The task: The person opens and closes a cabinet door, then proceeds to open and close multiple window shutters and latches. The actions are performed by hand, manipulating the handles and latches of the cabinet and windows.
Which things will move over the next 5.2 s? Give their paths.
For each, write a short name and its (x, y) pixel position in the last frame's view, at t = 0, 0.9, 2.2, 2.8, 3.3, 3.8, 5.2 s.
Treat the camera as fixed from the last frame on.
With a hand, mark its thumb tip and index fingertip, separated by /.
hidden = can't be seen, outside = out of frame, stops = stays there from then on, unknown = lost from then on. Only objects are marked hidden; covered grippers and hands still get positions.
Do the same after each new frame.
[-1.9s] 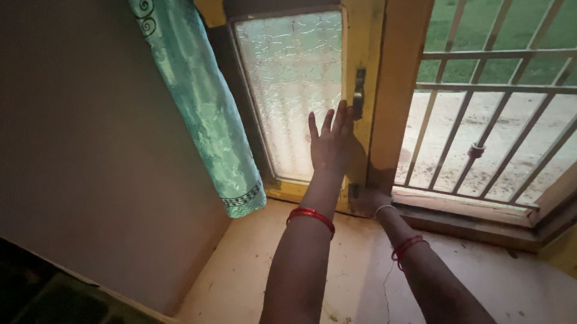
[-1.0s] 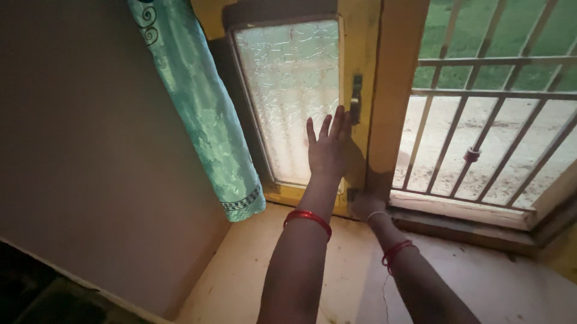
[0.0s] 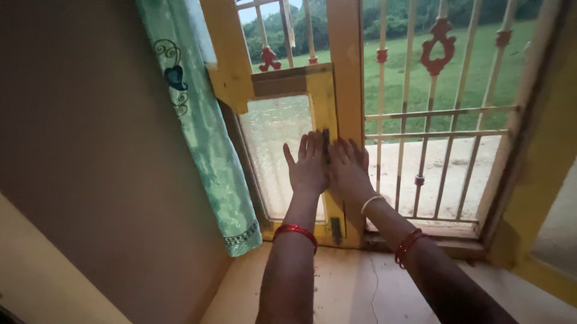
tall yellow shutter with frosted glass: (217, 50) (217, 50) outside outside outside outside outside
left hand: (325, 166)/(320, 129) (275, 97)/(254, 47) (235, 106)/(210, 63) (269, 102)/(240, 61) (279, 103)/(267, 71) (279, 105)/(268, 68) (285, 87)/(273, 65)
right hand: (330, 173)/(333, 145) (276, 102)/(271, 49) (213, 82)/(203, 36) (228, 62)/(222, 21) (269, 76)/(270, 46) (277, 83)/(278, 52) (286, 90)/(280, 56)

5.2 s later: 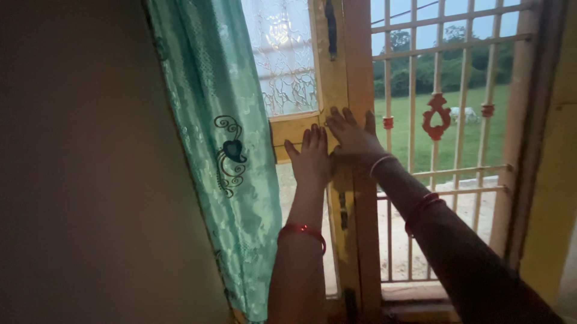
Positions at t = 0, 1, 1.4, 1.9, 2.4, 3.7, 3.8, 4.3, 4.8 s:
short yellow shutter with frosted glass: (554, 216) (554, 216) (554, 216) (554, 216) (554, 216) (554, 216) (554, 216) (554, 216) outside
tall yellow shutter with frosted glass: (561, 50) (561, 50) (561, 50) (561, 50) (561, 50) (561, 50) (561, 50) outside outside
left hand: (334, 148)/(321, 126) (404, 160)/(378, 126) (459, 186)/(425, 144) (493, 188)/(458, 148) (522, 170)/(491, 129) outside outside outside outside
right hand: (336, 151)/(330, 117) (413, 166)/(425, 123) (465, 192)/(479, 142) (498, 192)/(514, 147) (524, 169)/(539, 128) outside outside outside outside

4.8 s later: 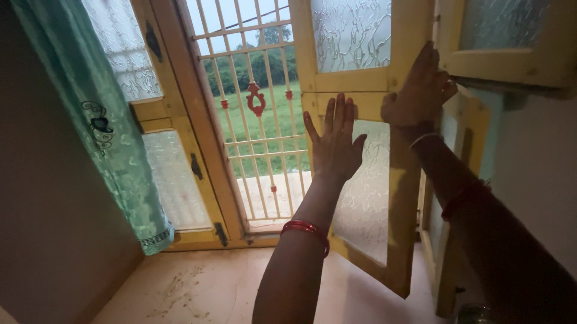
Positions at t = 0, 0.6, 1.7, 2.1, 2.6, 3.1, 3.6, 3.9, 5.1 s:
short yellow shutter with frosted glass: (364, 187) (340, 199) (309, 214) (304, 215) (300, 214) (303, 212) (292, 208) (281, 200) (273, 190)
tall yellow shutter with frosted glass: (358, 38) (334, 53) (298, 69) (294, 70) (292, 68) (299, 68) (330, 65) (346, 55) (343, 74)
left hand: (364, 136)/(348, 100) (351, 144)/(332, 103) (311, 150)/(278, 120) (303, 152)/(276, 122) (294, 150)/(269, 120) (300, 151)/(275, 120) (270, 155)/(253, 131) (244, 154)/(228, 135) (225, 150)/(213, 122)
right hand: (394, 98)/(436, 46) (355, 89)/(369, 70) (278, 105)/(298, 69) (274, 104)/(292, 71) (266, 103)/(281, 65) (267, 102)/(279, 69) (310, 100)/(322, 78) (345, 97)/(355, 79) (251, 157)/(239, 119)

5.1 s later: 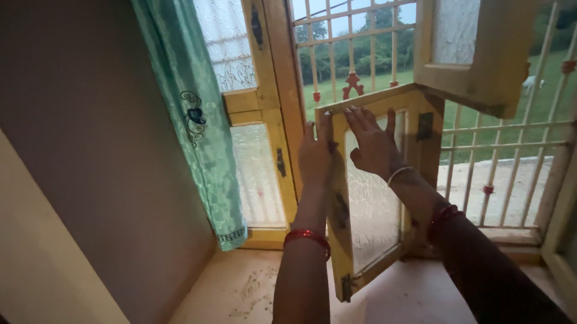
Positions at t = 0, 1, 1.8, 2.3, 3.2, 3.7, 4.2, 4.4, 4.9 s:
short yellow shutter with frosted glass: (372, 191) (356, 171) (353, 165) (352, 161) (350, 153) stops
left hand: (333, 143)/(326, 112) (293, 128)/(289, 104) (302, 128)/(291, 101) (312, 137)/(293, 98) (303, 127)/(297, 102) (303, 132)/(296, 102) (301, 126)/(295, 100) (302, 127)/(297, 103) (304, 136)/(298, 110)
right hand: (357, 152)/(350, 109) (327, 130)/(316, 104) (323, 121)/(313, 99) (322, 119)/(314, 97) (320, 119)/(312, 93) (319, 116)/(311, 94) (316, 108)/(310, 94) (316, 108)/(311, 93) (318, 129)/(312, 96)

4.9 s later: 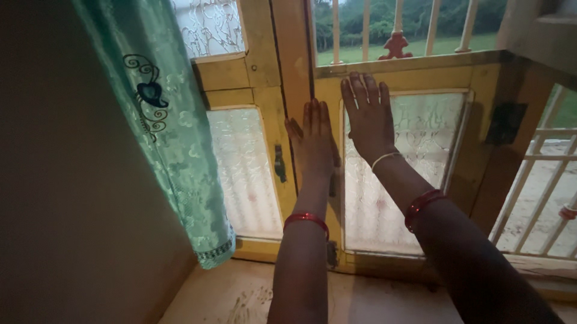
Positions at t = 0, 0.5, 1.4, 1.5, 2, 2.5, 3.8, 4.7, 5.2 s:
left hand: (327, 140)/(321, 100) (327, 141)/(322, 105) (325, 151)/(322, 119) (325, 150)/(322, 117) (334, 196)/(324, 150) (333, 198)/(326, 168) (330, 210)/(328, 172) (329, 205)/(327, 171) (331, 204)/(320, 174)
right hand: (349, 130)/(346, 79) (349, 132)/(346, 82) (341, 241)/(342, 243) (339, 247)/(342, 251) (337, 247)/(339, 254) (334, 240)/(338, 259) (338, 257)/(343, 256) (345, 254)/(348, 259) (340, 235)/(338, 218)

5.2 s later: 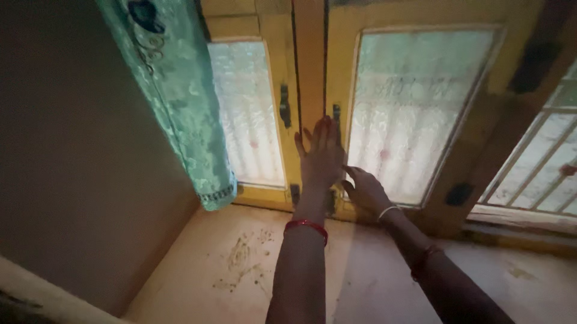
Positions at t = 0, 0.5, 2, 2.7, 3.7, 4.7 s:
left hand: (339, 150)/(331, 119) (367, 124)/(360, 82) unknown
right hand: (344, 182)/(344, 166) (363, 151)/(373, 113) unknown

